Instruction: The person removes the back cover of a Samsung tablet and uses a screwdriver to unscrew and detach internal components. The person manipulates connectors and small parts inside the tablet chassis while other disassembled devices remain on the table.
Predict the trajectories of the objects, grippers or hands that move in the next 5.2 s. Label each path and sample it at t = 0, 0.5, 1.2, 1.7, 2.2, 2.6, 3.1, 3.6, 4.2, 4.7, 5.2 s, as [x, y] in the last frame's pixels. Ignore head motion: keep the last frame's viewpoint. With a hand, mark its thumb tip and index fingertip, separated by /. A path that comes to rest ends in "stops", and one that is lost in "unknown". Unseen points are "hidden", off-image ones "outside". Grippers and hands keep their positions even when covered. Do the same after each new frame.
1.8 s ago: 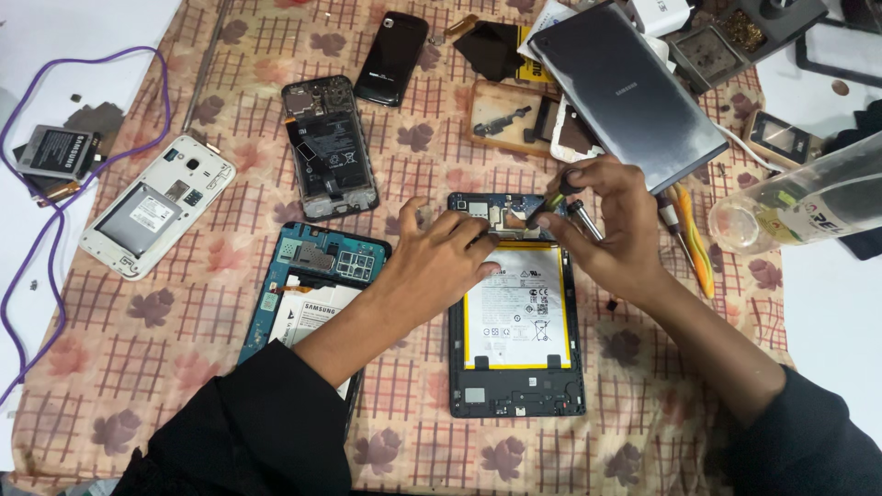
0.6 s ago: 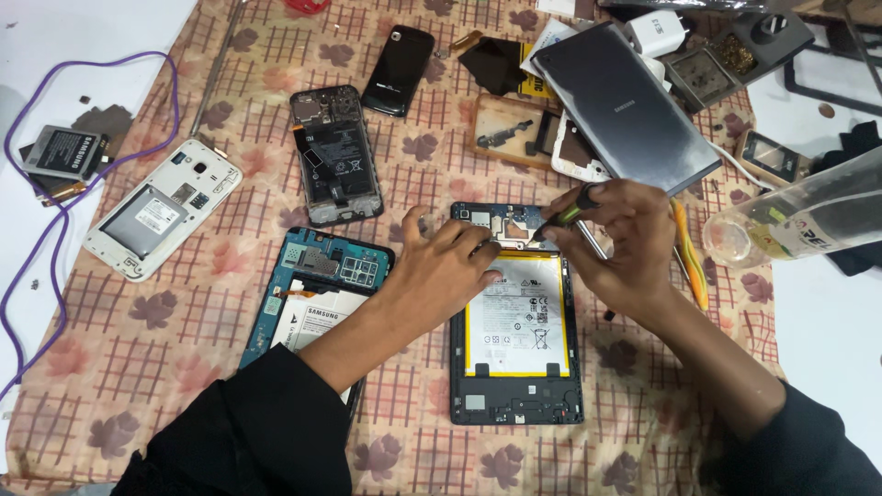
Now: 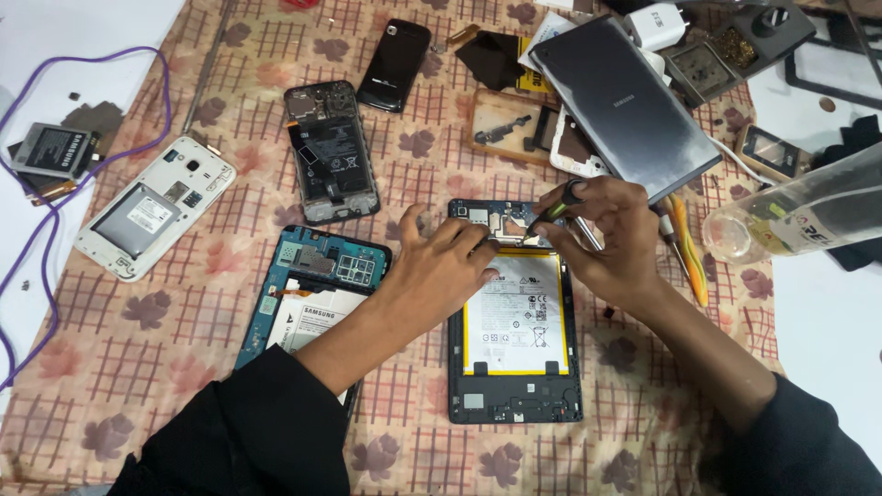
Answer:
right hand: [546, 225]/[582, 189] [545, 225]/[571, 184] [552, 223]/[576, 177] [557, 226]/[605, 189] [548, 223]/[585, 186] [550, 224]/[586, 190] [548, 223]/[582, 192] [551, 223]/[584, 186] [548, 233]/[576, 197] [542, 224]/[577, 182] [551, 226]/[572, 187]

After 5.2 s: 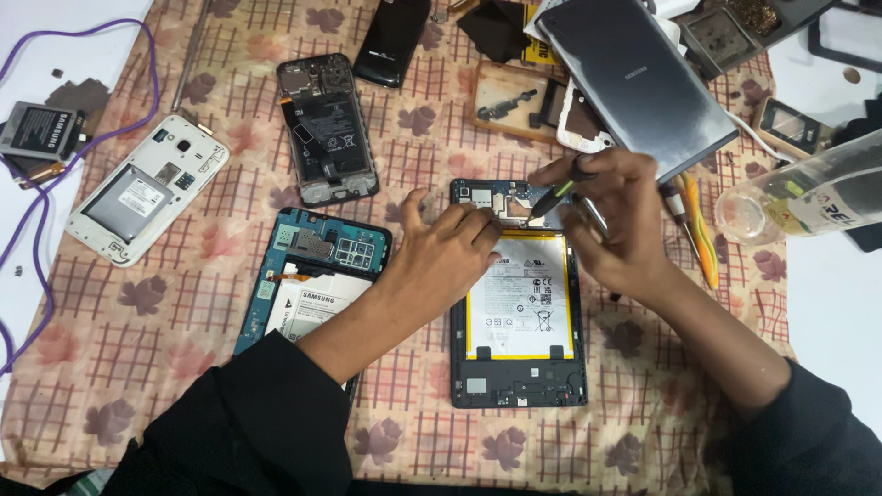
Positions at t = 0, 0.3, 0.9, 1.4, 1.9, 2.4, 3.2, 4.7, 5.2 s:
black and green precision screwdriver: [557, 193] [572, 194] [581, 190] [581, 229] [521, 179] [513, 172] [502, 164] [497, 162] [493, 172]
left hand: [493, 260]/[490, 229] [495, 259]/[490, 233] [418, 195]/[425, 191] [473, 232]/[467, 186] [476, 245]/[466, 195] [474, 246]/[463, 196] [475, 246]/[468, 198] [472, 246]/[464, 216] [474, 243]/[467, 208]
right hand: [557, 209]/[581, 167] [557, 214]/[609, 171] [565, 204]/[633, 170] [542, 225]/[575, 204] [502, 197]/[560, 145] [496, 190]/[544, 141] [504, 182]/[523, 129] [505, 178]/[523, 130] [484, 191]/[517, 141]

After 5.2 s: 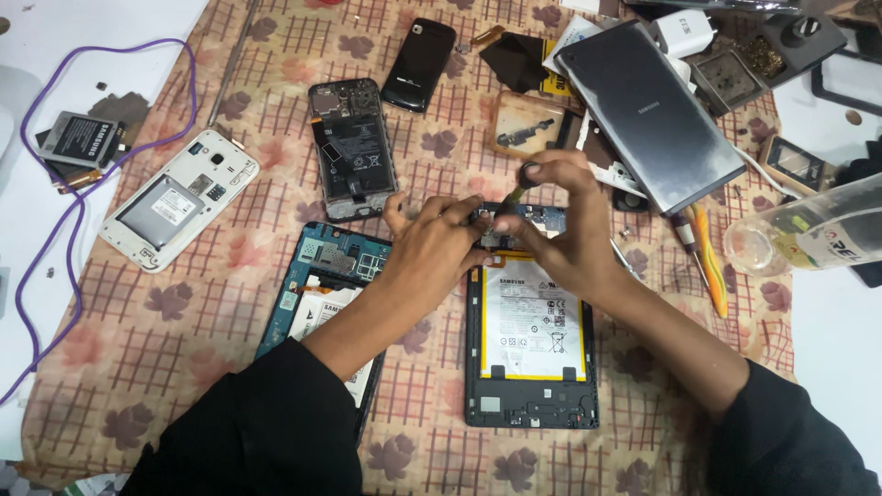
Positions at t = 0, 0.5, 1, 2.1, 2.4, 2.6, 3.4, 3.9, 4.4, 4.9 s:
black and green precision screwdriver: [513, 197] [519, 198] [519, 200] [516, 197] [514, 195] [511, 193] [543, 167] [533, 171] stops
left hand: [489, 264]/[482, 230] [489, 261]/[481, 227] [488, 262]/[484, 226] [491, 262]/[486, 223] [488, 262]/[485, 224] [489, 261]/[482, 227] [487, 236]/[484, 234] [477, 232]/[475, 207] [486, 234]/[484, 226] [479, 223]/[492, 209]
right hand: [503, 215]/[538, 170] [523, 218]/[537, 169] [510, 213]/[540, 175] [517, 210]/[540, 168] [515, 215]/[534, 169] [503, 224]/[528, 165] [525, 190]/[571, 126] [520, 193]/[556, 133] stops

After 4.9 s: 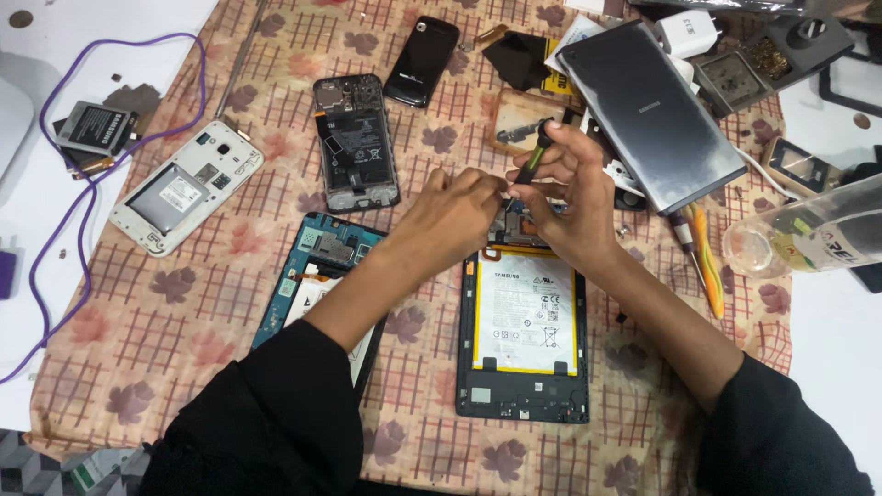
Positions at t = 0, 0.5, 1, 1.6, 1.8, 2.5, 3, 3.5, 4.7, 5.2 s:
black and green precision screwdriver: [531, 163] [532, 161] [535, 161] [534, 161] [535, 162] [536, 163] [550, 146] [559, 156] stops
left hand: [478, 213]/[491, 199] [479, 220]/[487, 218] [479, 234]/[492, 208] [478, 219]/[487, 211] [479, 218]/[489, 209] [482, 204]/[496, 198] [473, 212]/[507, 175] [490, 206]/[488, 201] [484, 207]/[496, 187] [483, 209]/[486, 200]
right hand: [515, 184]/[551, 125] [520, 185]/[552, 123] [523, 182]/[556, 121] [522, 184]/[554, 124] [520, 185]/[555, 124] [520, 186]/[558, 126] [525, 172]/[587, 99] [532, 178]/[603, 118] stops

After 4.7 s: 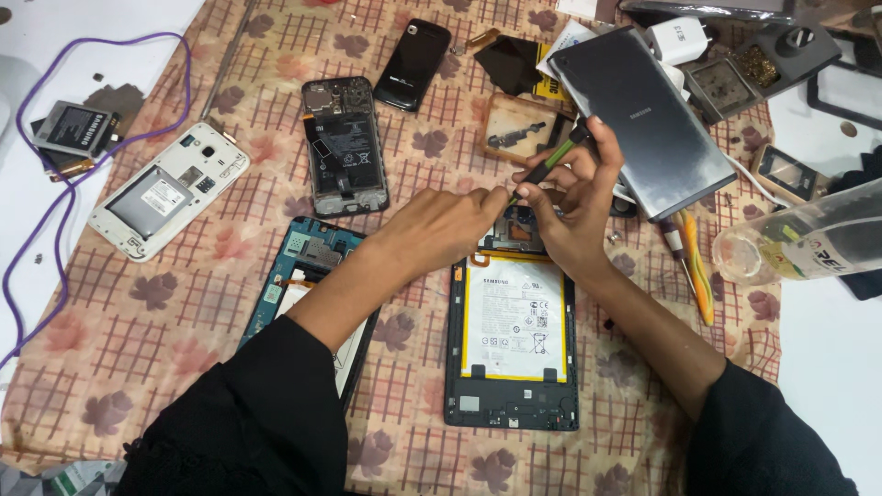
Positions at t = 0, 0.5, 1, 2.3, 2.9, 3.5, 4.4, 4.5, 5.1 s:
black and green precision screwdriver: [550, 161] [553, 161] [554, 161] [549, 163] [511, 203] [496, 209] [494, 217] [499, 212] [490, 211]
left hand: [475, 214]/[486, 194] [473, 216]/[476, 207] [473, 222]/[486, 200] [460, 201]/[476, 197] [469, 232]/[479, 216] [460, 234]/[476, 213] [467, 234]/[483, 211] [462, 233]/[467, 219] [453, 220]/[468, 215]
right hand: [521, 186]/[593, 128] [524, 186]/[597, 127] [525, 186]/[598, 123] [523, 187]/[595, 129] [494, 222]/[544, 169] [479, 232]/[515, 181] [482, 239]/[510, 192] [487, 234]/[516, 181] [478, 234]/[501, 183]

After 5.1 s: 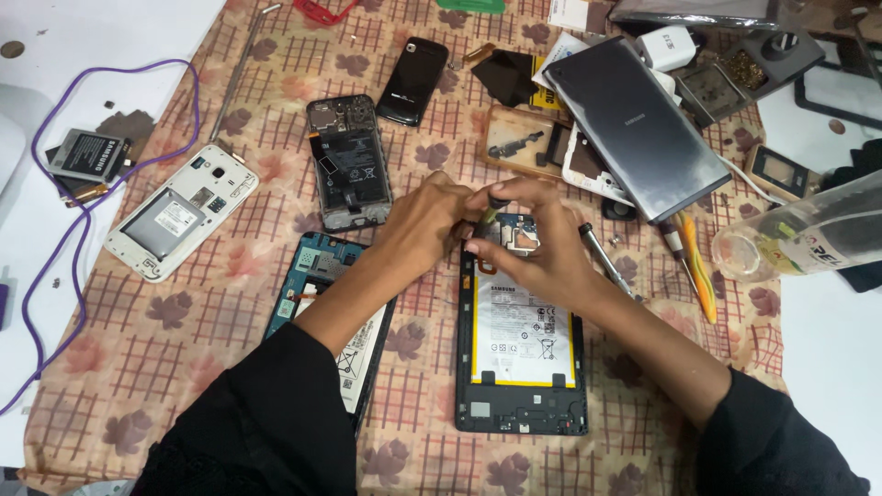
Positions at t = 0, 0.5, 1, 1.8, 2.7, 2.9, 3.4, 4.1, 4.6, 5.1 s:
black and green precision screwdriver: [489, 215] [494, 212] [494, 209] [484, 218] [499, 214] [519, 202] [513, 192] [520, 186] [519, 187] [526, 181]
left hand: [453, 226]/[468, 221] [454, 228]/[478, 217] [461, 230]/[478, 218] [454, 229]/[479, 213] [465, 237]/[481, 217] [462, 248]/[472, 232] [460, 255]/[466, 240] [469, 246]/[466, 233] [473, 243]/[477, 241] [472, 253]/[468, 222]
right hand: [478, 238]/[498, 188] [483, 229]/[507, 183] [494, 228]/[509, 187] [474, 237]/[495, 187] [484, 238]/[511, 187] [499, 228]/[537, 177] [498, 214]/[529, 157] [503, 213]/[537, 151] [501, 213]/[535, 154] [504, 212]/[546, 145]

